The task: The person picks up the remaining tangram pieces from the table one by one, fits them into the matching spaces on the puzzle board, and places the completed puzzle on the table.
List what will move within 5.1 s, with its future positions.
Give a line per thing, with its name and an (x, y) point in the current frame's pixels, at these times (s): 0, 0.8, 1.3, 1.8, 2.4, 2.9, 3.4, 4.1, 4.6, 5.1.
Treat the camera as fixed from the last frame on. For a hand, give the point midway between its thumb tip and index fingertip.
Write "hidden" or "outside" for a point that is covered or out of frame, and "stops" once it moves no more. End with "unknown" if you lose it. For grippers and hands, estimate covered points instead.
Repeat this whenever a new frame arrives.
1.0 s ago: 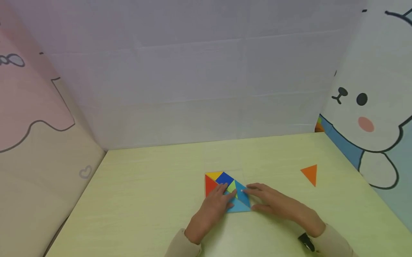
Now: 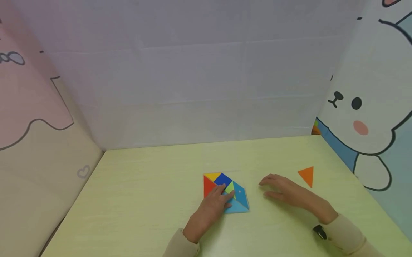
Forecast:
orange triangle tangram piece: (308, 176) (308, 176) (308, 176) (308, 176) (307, 176) (304, 177) (303, 176) (299, 178) (291, 177) (281, 176)
right hand: (261, 191) (277, 183) (286, 179) (296, 176) (303, 178) (303, 178) (304, 177) (300, 173) (292, 172) (282, 171)

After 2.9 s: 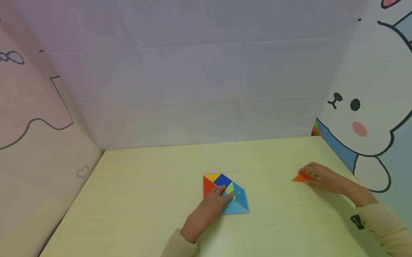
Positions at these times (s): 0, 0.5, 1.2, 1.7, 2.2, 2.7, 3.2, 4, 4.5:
orange triangle tangram piece: (303, 178) (301, 177) (297, 179) (290, 178) (279, 177) (271, 176) (262, 176) (250, 176) (243, 177)
right hand: (302, 179) (303, 178) (299, 175) (291, 173) (280, 172) (272, 172) (263, 172) (253, 172) (246, 173)

